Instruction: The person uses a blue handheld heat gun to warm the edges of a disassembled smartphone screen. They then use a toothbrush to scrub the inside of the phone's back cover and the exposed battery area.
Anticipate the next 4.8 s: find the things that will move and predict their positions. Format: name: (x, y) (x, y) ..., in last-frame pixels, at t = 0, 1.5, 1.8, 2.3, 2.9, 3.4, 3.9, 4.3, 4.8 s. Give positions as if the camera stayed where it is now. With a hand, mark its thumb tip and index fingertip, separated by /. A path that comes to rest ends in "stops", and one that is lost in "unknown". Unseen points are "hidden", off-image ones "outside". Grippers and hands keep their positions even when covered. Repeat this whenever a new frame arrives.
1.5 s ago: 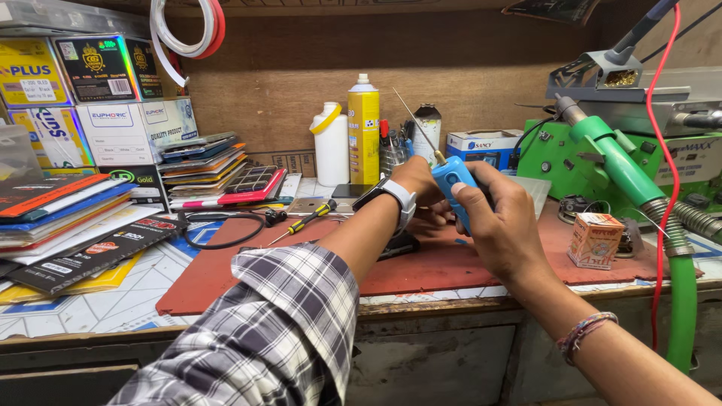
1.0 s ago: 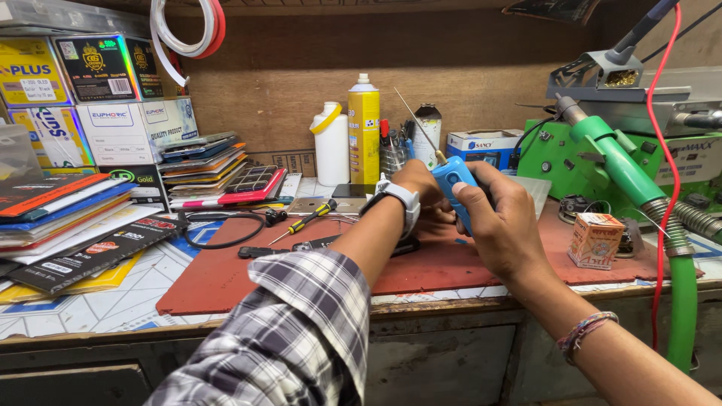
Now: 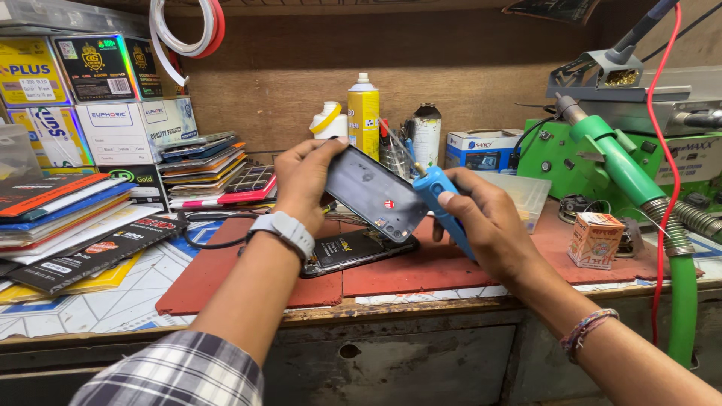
grey phone frame with blue edges: (373, 193) (344, 162) stops
left hand: (343, 141)/(341, 143) (271, 114)/(315, 88) (274, 115)/(314, 89) (273, 115)/(317, 89) stops
right hand: (445, 196)/(427, 191) (424, 207)/(416, 172) (425, 207)/(418, 175) stops

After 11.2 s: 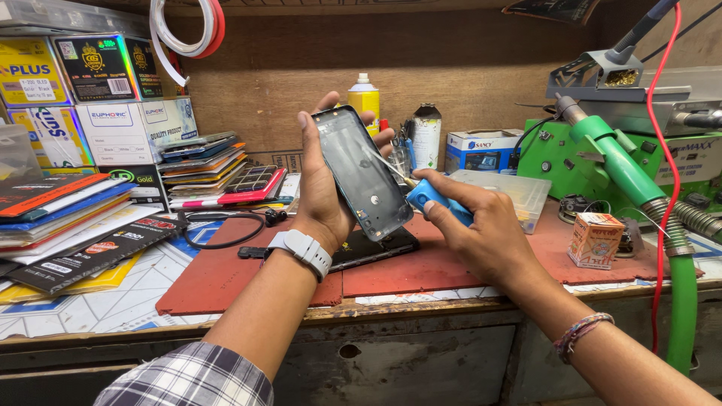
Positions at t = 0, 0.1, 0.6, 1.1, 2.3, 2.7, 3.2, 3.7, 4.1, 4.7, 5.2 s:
grey phone frame with blue edges: (361, 173) (364, 177) (374, 188) (380, 190) (380, 192) (380, 192) (382, 192) (387, 193) (386, 193) (385, 193) (381, 190)
left hand: (297, 113)/(339, 95) (301, 114)/(347, 97) (321, 116)/(366, 107) (330, 121)/(372, 108) (334, 121)/(377, 108) (333, 121)/(373, 106) (336, 120)/(385, 122) (339, 122)/(382, 119) (338, 123)/(382, 124) (338, 122)/(388, 128) (330, 121)/(391, 133)
right hand: (427, 207)/(420, 173) (427, 204)/(423, 170) (432, 199)/(431, 164) stops

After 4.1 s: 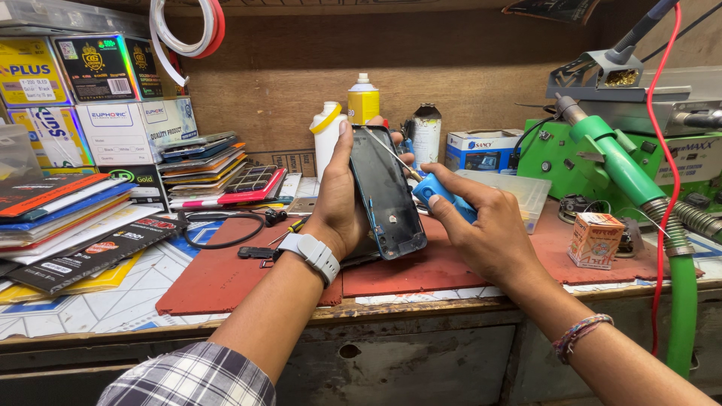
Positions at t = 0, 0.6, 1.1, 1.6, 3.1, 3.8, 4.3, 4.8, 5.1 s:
blue handheld tool with thin metal tip: (440, 195) (440, 195) (439, 196) (436, 198) (439, 198) (438, 199) (436, 200) (435, 200) (427, 208)
grey phone frame with blue edges: (386, 193) (384, 193) (381, 189) (370, 185) (376, 194) (376, 195) (373, 195) stops
left hand: (338, 123)/(382, 123) (338, 121)/(388, 128) (330, 121)/(391, 133) (313, 117)/(364, 110) (324, 129)/(373, 113) (325, 126)/(376, 113) (321, 128)/(371, 117) (318, 129)/(371, 122) (325, 130)/(378, 126)
right hand: (428, 198)/(428, 164) (428, 198)/(428, 164) (428, 200)/(428, 165) (433, 203)/(420, 171) (432, 203)/(423, 171) (430, 203)/(422, 170) (432, 204)/(421, 172) (428, 206)/(421, 170) (420, 213)/(409, 178)

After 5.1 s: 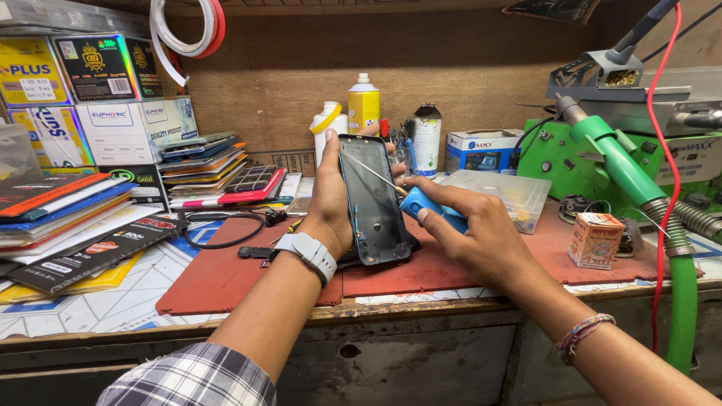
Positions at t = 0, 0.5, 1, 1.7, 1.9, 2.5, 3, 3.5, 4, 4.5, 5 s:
blue handheld tool with thin metal tip: (428, 209) (428, 209) (425, 216) (426, 213) (433, 205) (436, 204) (438, 202) stops
grey phone frame with blue edges: (372, 200) (370, 199) (356, 187) (355, 187) (355, 190) (355, 187) (359, 190) (367, 190) (373, 190) (367, 190) (362, 190)
left hand: (325, 131)/(378, 126) (322, 132)/(377, 127) (297, 122)/(356, 107) (295, 125)/(371, 123) (299, 124)/(361, 118) (296, 126)/(351, 119) (305, 125)/(358, 117) (318, 121)/(364, 116) (333, 119)/(374, 133) (331, 118)/(374, 140) (325, 118)/(368, 135)
right hand: (420, 213)/(410, 179) (420, 213)/(413, 180) (420, 221)/(408, 185) (420, 220)/(406, 179) (425, 213)/(418, 175) (428, 210)/(422, 176) (429, 207)/(426, 174) stops

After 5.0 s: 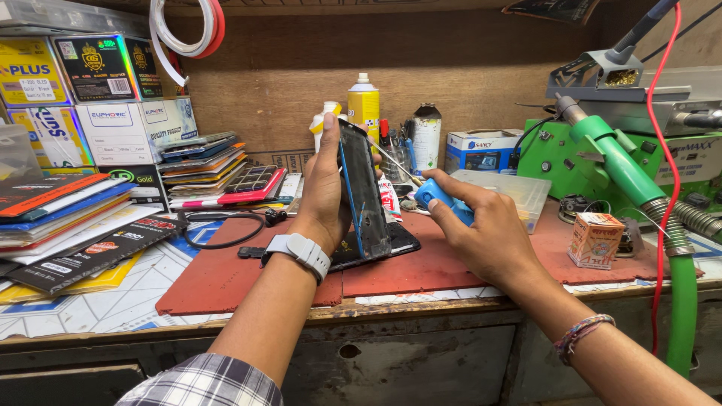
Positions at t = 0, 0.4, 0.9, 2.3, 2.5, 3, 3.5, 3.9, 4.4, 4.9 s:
grey phone frame with blue edges: (362, 189) (361, 189) (359, 190) (346, 194) (344, 199) (352, 197) (365, 172) (370, 187) (377, 201) (377, 201)
left hand: (325, 117)/(368, 134) (325, 116)/(367, 138) (323, 116)/(367, 141) (287, 135)/(350, 142) (270, 147)/(337, 153) (313, 139)/(325, 145) (319, 154)/(324, 153) (337, 154)/(338, 149) (363, 132)/(373, 131) (341, 129)/(350, 136)
right hand: (430, 204)/(428, 171) (429, 205)/(429, 173) (430, 204)/(430, 172) (430, 204)/(424, 168) (432, 206)/(426, 172) (441, 197)/(433, 171) (445, 192)/(434, 166) (441, 196)/(433, 170) (436, 200)/(427, 171) (433, 204)/(427, 170)

